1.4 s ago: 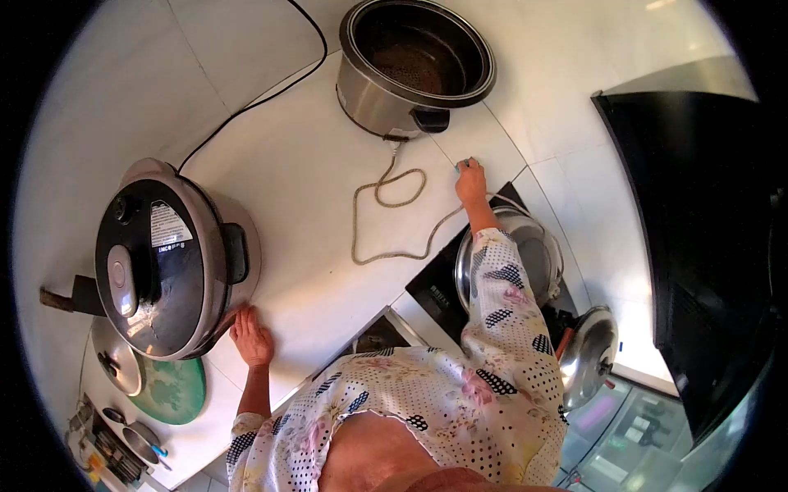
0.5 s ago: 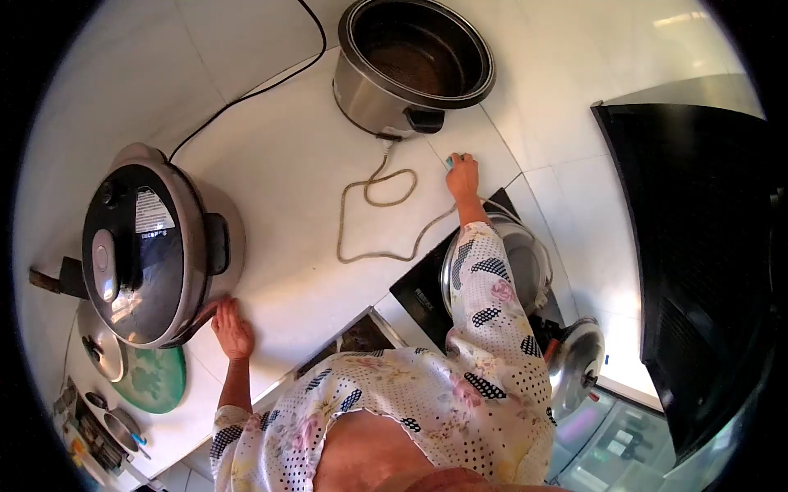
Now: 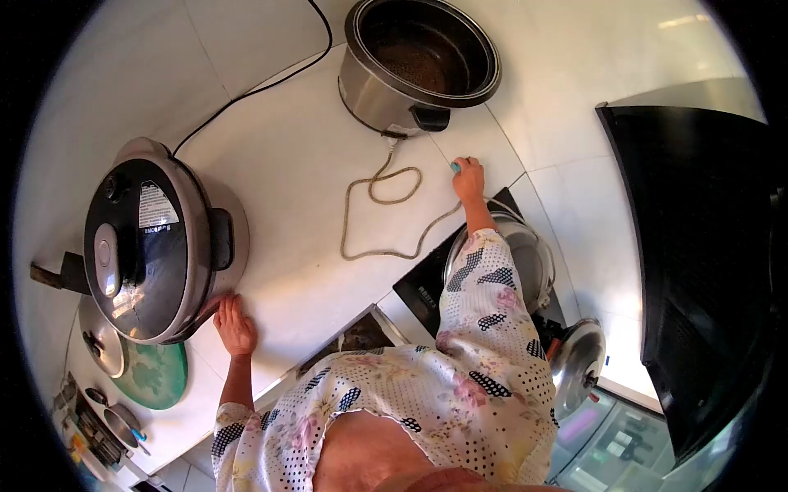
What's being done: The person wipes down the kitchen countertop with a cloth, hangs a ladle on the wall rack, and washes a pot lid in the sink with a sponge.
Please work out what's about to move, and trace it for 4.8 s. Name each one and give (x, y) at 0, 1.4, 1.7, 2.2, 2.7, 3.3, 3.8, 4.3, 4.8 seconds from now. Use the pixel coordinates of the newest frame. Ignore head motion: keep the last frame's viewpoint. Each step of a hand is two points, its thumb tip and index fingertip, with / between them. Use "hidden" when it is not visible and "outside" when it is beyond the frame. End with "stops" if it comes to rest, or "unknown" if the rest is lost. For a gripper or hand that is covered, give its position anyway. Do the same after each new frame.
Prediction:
teal cleaning cloth: (457, 167) (420, 144) (473, 140) (491, 117) (444, 141) (433, 138) (441, 156) (437, 188) (442, 191)
right hand: (458, 171)/(457, 160) (422, 155)/(421, 143) (468, 152)/(467, 142) (475, 126)/(482, 115) (430, 156)/(433, 140) (421, 153)/(420, 137) (440, 170)/(432, 151) (447, 191)/(437, 177) (444, 215)/(433, 196)

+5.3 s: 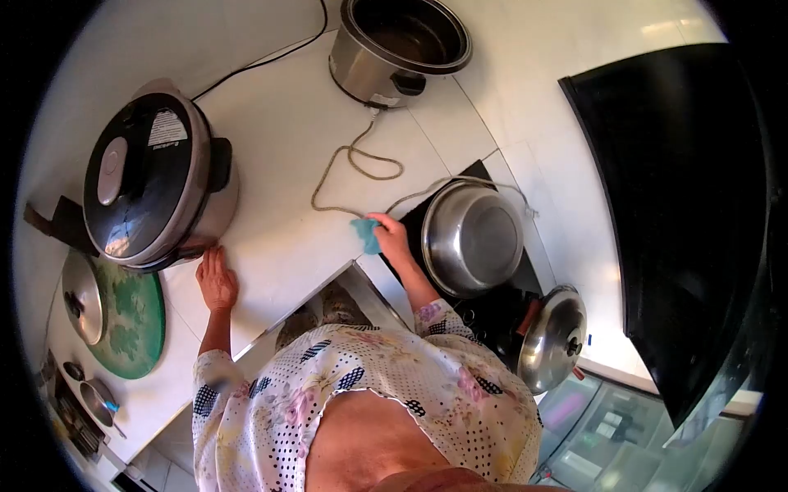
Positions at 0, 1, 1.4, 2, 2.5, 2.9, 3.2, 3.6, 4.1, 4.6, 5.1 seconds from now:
teal cleaning cloth: (367, 234) (442, 152) (392, 190) (339, 244) (339, 244) (339, 244) (339, 244) (339, 244) (350, 235) (347, 200) (358, 123)
beige power cord: (337, 192) (337, 192) (335, 195) (335, 201) (378, 177) (411, 161) (387, 174) (379, 174) stops
right hand: (376, 228)/(367, 217) (437, 158)/(441, 155) (398, 192)/(394, 183) (366, 229)/(367, 220) (422, 191)/(419, 185) (507, 166)/(513, 160) (485, 175)/(483, 166) (472, 164)/(477, 154) (348, 236)/(349, 223) (340, 214)/(338, 197) (346, 128)/(347, 118)

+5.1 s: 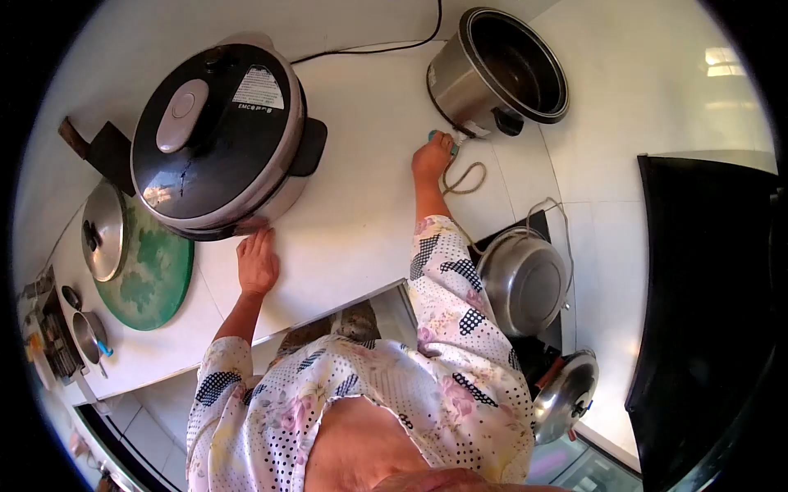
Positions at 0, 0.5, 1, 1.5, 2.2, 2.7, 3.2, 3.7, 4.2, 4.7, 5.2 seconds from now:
teal cleaning cloth: (443, 141) (397, 185) (359, 190) (343, 90) (306, 75) (337, 142) (408, 200) (370, 253) (309, 300) (377, 266) (391, 189)
left hand: (270, 254)/(269, 229) (270, 253)/(270, 229) (271, 252)/(270, 228) (274, 266)/(272, 247) (270, 256)/(269, 231) (268, 255)/(269, 231) (263, 284)/(264, 265) (236, 363)/(236, 353) (241, 367)/(242, 359) (240, 367)/(241, 361) (243, 378)/(240, 368)
right hand: (432, 144)/(436, 134) (405, 185)/(401, 174) (368, 199)/(352, 185) (340, 97)/(332, 90) (314, 70)/(312, 65) (332, 160)/(317, 154) (401, 215)/(395, 199) (375, 267)/(369, 252) (319, 314)/(310, 303) (377, 277)/(376, 272) (391, 197)/(390, 189)

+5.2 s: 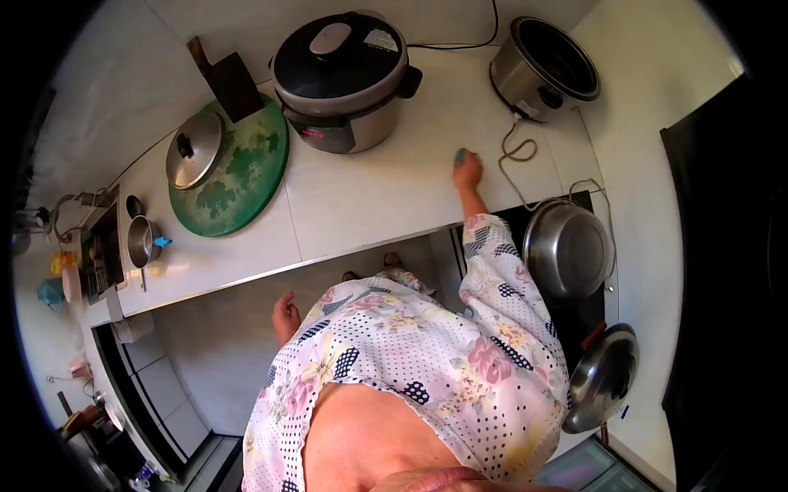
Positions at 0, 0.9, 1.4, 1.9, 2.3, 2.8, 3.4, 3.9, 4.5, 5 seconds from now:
teal cleaning cloth: (462, 156) (382, 157) (435, 154) (394, 197) (292, 247) (330, 245) (279, 235) (326, 168) (342, 190) (335, 195)
left hand: (291, 305)/(291, 294) (319, 321)/(318, 310) (318, 313)/(317, 305) (282, 304)/(283, 296) (263, 324)/(265, 318) (249, 320)/(251, 314) (248, 324)/(249, 318) (244, 296)/(245, 290) (275, 153)/(263, 125) (289, 129)/(273, 88)
right hand: (461, 158)/(461, 152) (385, 165)/(381, 161) (438, 160)/(433, 151) (401, 200)/(402, 190) (303, 250)/(302, 239) (344, 247)/(346, 238) (295, 239)/(291, 230) (336, 171)/(339, 174) (348, 185)/(348, 184) (401, 106)/(406, 105)

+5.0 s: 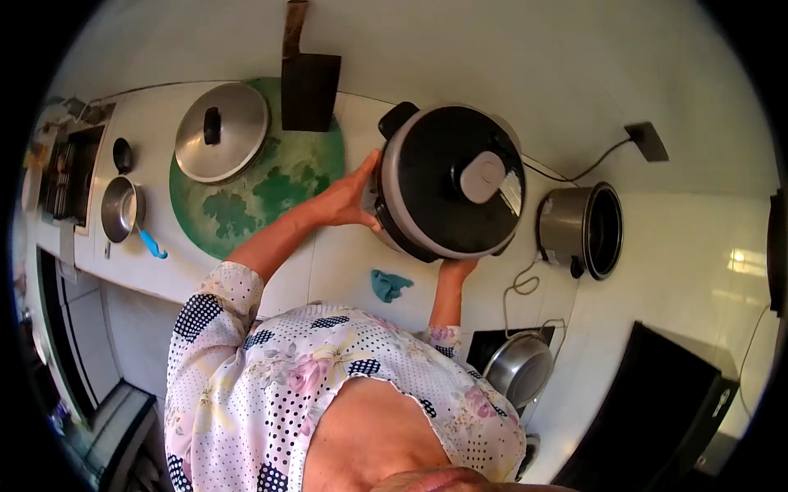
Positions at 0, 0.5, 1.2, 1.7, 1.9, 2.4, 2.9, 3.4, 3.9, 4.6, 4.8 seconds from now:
teal cleaning cloth: (390, 285) (390, 285) (390, 285) (390, 285) (390, 285) (390, 285) (390, 285) (390, 285) (319, 234) (437, 139) (430, 121)
electric pressure cooker with black lid: (448, 182) (455, 184) (455, 187) (462, 215) (460, 218) (454, 196) (464, 212) stops
left hand: (374, 230)/(373, 151) (404, 241)/(385, 167) (405, 248)/(383, 177) (360, 171)/(366, 162) (381, 135)/(382, 129) (385, 149)/(386, 143) (404, 159)/(406, 156) (255, 197)/(258, 179) (174, 211)/(174, 192) (179, 206)/(180, 186) (180, 206)/(181, 187)
right hand: (478, 239)/(478, 228) (491, 231)/(495, 225) (496, 238)/(498, 232) (487, 258)/(488, 254) (485, 264)/(485, 260) (485, 264)/(486, 260) (485, 267)/(486, 263) (394, 301)/(405, 293) (317, 238)/(322, 226) (418, 124)/(426, 120) (415, 115)/(424, 112)

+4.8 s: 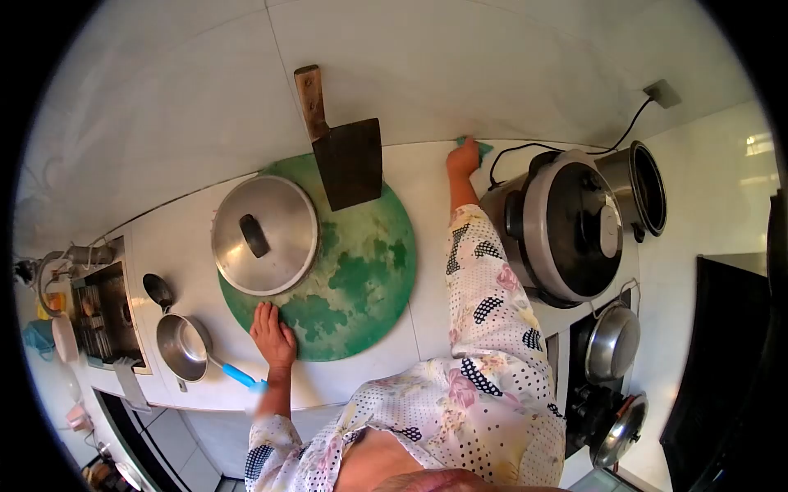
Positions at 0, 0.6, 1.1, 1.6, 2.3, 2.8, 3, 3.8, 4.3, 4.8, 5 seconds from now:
teal cleaning cloth: (475, 148) (412, 160) (449, 191) (462, 172) (433, 313) (442, 212) (455, 154) (417, 165) (394, 173) (427, 279) (423, 313)
right hand: (461, 148)/(467, 141) (408, 175)/(402, 168) (459, 195)/(451, 185) (454, 182)/(458, 172) (452, 321)/(446, 308) (457, 218)/(456, 204) (463, 160)/(468, 150) (361, 159)/(352, 156) (404, 189)/(393, 179) (438, 296)/(424, 290) (443, 320)/(429, 315)

